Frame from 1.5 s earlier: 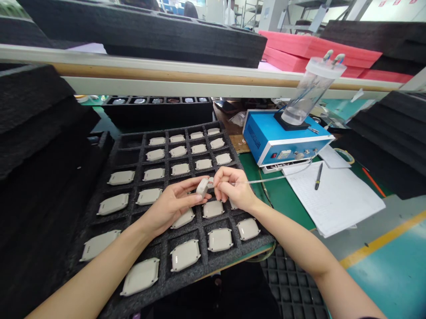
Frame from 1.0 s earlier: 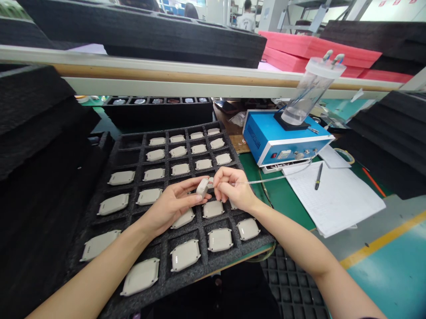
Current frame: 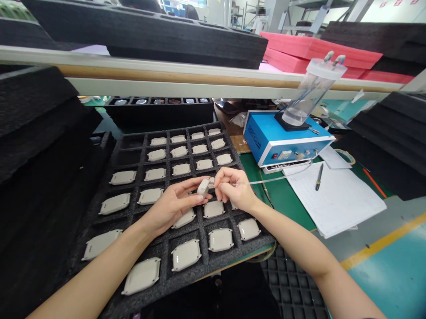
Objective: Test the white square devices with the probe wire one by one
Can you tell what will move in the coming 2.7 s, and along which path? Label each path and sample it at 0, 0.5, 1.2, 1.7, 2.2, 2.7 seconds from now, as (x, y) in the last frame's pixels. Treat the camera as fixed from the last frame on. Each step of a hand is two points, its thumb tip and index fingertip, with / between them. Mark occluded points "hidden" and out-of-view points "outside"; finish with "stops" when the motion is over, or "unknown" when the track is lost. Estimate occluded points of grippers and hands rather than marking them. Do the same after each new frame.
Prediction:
white square device: (203, 187) (203, 187) (203, 188) (202, 188) (158, 165) (126, 154)
left hand: (206, 196)/(210, 179) (206, 196)/(211, 178) (205, 196)/(210, 179) (206, 197)/(210, 179) (161, 161)/(171, 161) (128, 147)/(124, 147)

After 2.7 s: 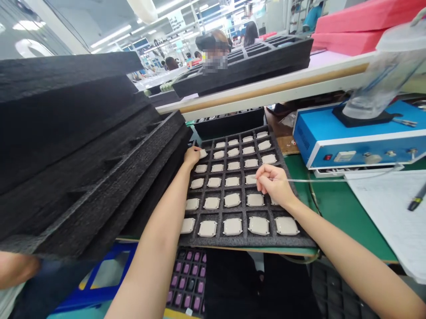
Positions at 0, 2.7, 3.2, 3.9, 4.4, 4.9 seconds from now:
white square device: hidden hidden outside (218, 211) (230, 176) (239, 185)
translucent probe wire: (326, 181) hidden hidden (305, 180) (313, 181) (308, 178)
left hand: (203, 149)/(201, 149) outside outside (217, 200)/(236, 206) (233, 175)/(234, 175) (239, 178)/(248, 179)

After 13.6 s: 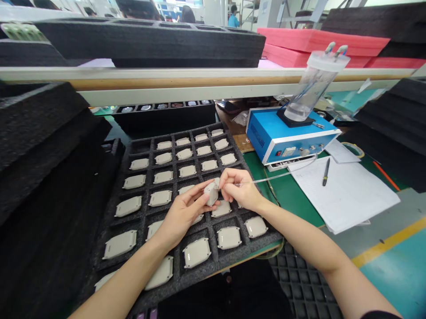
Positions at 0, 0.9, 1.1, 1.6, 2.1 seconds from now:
translucent probe wire: (280, 176) (279, 176) (279, 176) (279, 176) (289, 185)
right hand: (226, 189)/(223, 188) (226, 189)/(223, 188) (226, 188)/(222, 188) (226, 189)/(223, 188) (237, 176)/(235, 176)

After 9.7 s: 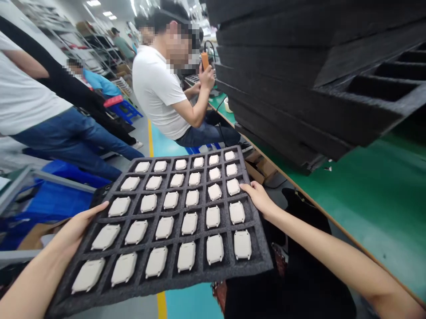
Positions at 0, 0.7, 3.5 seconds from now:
white square device: (214, 159) (230, 159) hidden
white square device: (230, 155) (243, 160) hidden
black foam tray of white devices: (176, 215) (204, 192) (271, 237)
left hand: (114, 202)/(128, 209) (162, 167)/(164, 173) (242, 256)/(242, 250)
right hand: (240, 184)/(245, 189) (246, 185)/(248, 187) (355, 290)/(347, 284)

